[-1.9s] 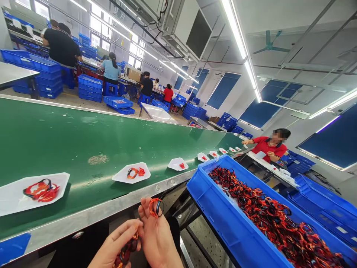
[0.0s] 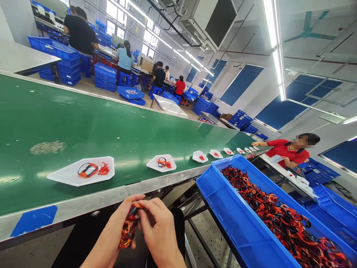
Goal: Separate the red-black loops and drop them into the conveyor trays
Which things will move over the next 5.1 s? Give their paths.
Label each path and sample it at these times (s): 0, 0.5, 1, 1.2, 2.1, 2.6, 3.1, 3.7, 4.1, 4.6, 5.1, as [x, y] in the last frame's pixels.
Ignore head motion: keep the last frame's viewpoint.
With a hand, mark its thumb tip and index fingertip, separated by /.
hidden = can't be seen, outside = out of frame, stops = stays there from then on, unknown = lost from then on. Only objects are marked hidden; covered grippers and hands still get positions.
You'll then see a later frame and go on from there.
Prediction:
red-black loop: hidden [172, 204] [166, 199] [171, 182] [173, 161] stops
red-black loop: hidden hidden hidden hidden hidden [150, 210] [154, 215] [150, 212] [180, 161] [173, 161] [173, 161]
bunch of red-black loops: [129, 226] [125, 235] [124, 232] [121, 223] [133, 222] [139, 212] [136, 229] [131, 219] [131, 215] [142, 208] [154, 205]
left hand: [133, 200]/[141, 194] [137, 203]/[142, 205] [135, 205]/[138, 204] [130, 201]/[134, 200] [134, 200]/[137, 200] [140, 207]/[141, 198] [148, 212]/[150, 209] [148, 213]/[149, 209] [131, 201]/[139, 198] [131, 201]/[144, 195] [130, 201]/[142, 197]
right hand: [143, 213]/[135, 205] [166, 203]/[161, 197] [161, 201]/[158, 197] [169, 181]/[164, 179] [141, 216]/[138, 214] [158, 204]/[155, 203] [156, 210]/[152, 208] [154, 207]/[150, 205] [184, 159]/[184, 156] [146, 214]/[142, 219] [158, 206]/[153, 205]

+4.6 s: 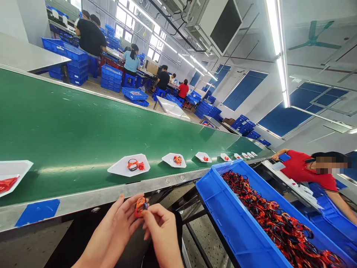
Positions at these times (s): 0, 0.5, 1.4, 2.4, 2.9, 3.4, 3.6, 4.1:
bunch of red-black loops: [141, 206] [153, 205] [189, 158] stops
bunch of red-black loops: hidden hidden hidden hidden hidden [232, 206] [149, 213] [130, 207]
left hand: [130, 199]/[143, 194] [130, 199]/[142, 195] [143, 216]/[146, 200] unknown
right hand: [144, 213]/[141, 217] [157, 205]/[151, 204] [187, 159]/[185, 162] unknown

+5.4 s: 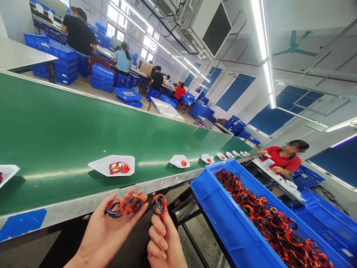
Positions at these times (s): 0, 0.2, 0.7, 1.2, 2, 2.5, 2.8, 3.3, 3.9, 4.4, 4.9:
bunch of red-black loops: [125, 205] [125, 206] [123, 204] [119, 212] [133, 210] [130, 208] [128, 205] [131, 216] [135, 219] [133, 224] [133, 223]
red-black loop: [159, 204] [159, 204] [171, 160] [136, 164] stops
red-black loop: hidden hidden hidden [137, 205] [172, 198] [178, 163] [183, 160] [175, 162] stops
red-black loop: hidden hidden hidden hidden hidden hidden hidden [149, 201] [156, 205] [148, 203] [151, 197]
left hand: [121, 195]/[131, 190] [121, 196]/[130, 190] [118, 195]/[128, 189] [125, 197]/[132, 192] [129, 200]/[136, 195] [126, 198]/[134, 193] [122, 196]/[131, 190] [130, 200]/[137, 194] [153, 217]/[156, 214] [144, 208]/[146, 208] [145, 208]/[146, 205]
right hand: [165, 212]/[157, 216] [168, 214]/[160, 214] [170, 162]/[171, 168] [145, 205]/[137, 198] [166, 201]/[165, 198] [179, 161]/[177, 161] [181, 154]/[182, 152] [154, 202]/[147, 193] [155, 203]/[151, 202] [156, 209]/[151, 203] [161, 202]/[153, 195]

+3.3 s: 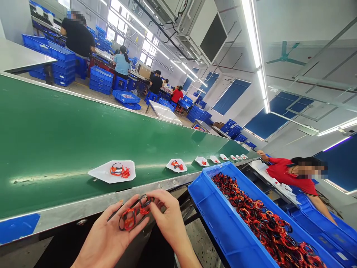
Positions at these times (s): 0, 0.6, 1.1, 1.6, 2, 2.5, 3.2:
bunch of red-black loops: [128, 220] [130, 224] [127, 228] [127, 228] [130, 220] [134, 213] [150, 204]
red-black loop: [146, 203] [154, 207] [146, 205] [149, 199] [188, 159] [182, 162] [182, 162]
left hand: [126, 203]/[134, 197] [150, 220]/[153, 217] [141, 211]/[143, 211] [142, 211]/[143, 208] [137, 204]/[142, 200] [132, 201]/[144, 195] [126, 199]/[141, 193]
right hand: [151, 205]/[144, 196] [152, 206]/[148, 205] [153, 212]/[148, 206] [159, 205]/[150, 198] [183, 164]/[181, 157] [135, 226]/[136, 218] [159, 202]/[154, 202]

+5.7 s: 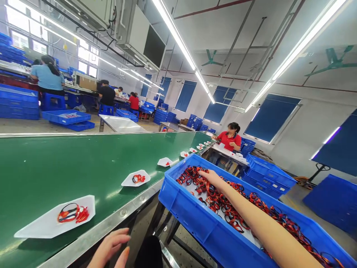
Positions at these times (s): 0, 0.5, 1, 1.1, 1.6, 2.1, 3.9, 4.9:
bunch of red-black loops: [202, 176] [172, 242] hidden hidden hidden outside outside outside
red-black loop: hidden hidden hidden hidden hidden outside [117, 188] [117, 188]
right hand: [198, 171]/[197, 174] outside unknown

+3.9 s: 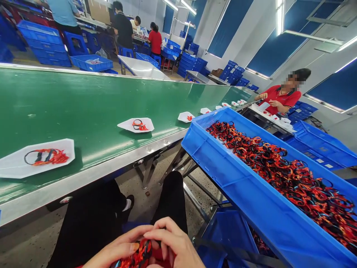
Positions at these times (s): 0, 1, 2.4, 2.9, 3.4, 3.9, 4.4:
bunch of red-black loops: [136, 257] [116, 260] [99, 211] [105, 213] [104, 213] [93, 210] [88, 216]
red-black loop: hidden [140, 225] [151, 124] stops
red-black loop: hidden hidden hidden [118, 203] [123, 195] [164, 117] [152, 121]
right hand: outside/[143, 240] [150, 212]/[141, 223] [94, 245]/[94, 216] [137, 198]/[135, 210] [138, 190]/[136, 200] [162, 122]/[163, 121] [111, 209]/[108, 208]

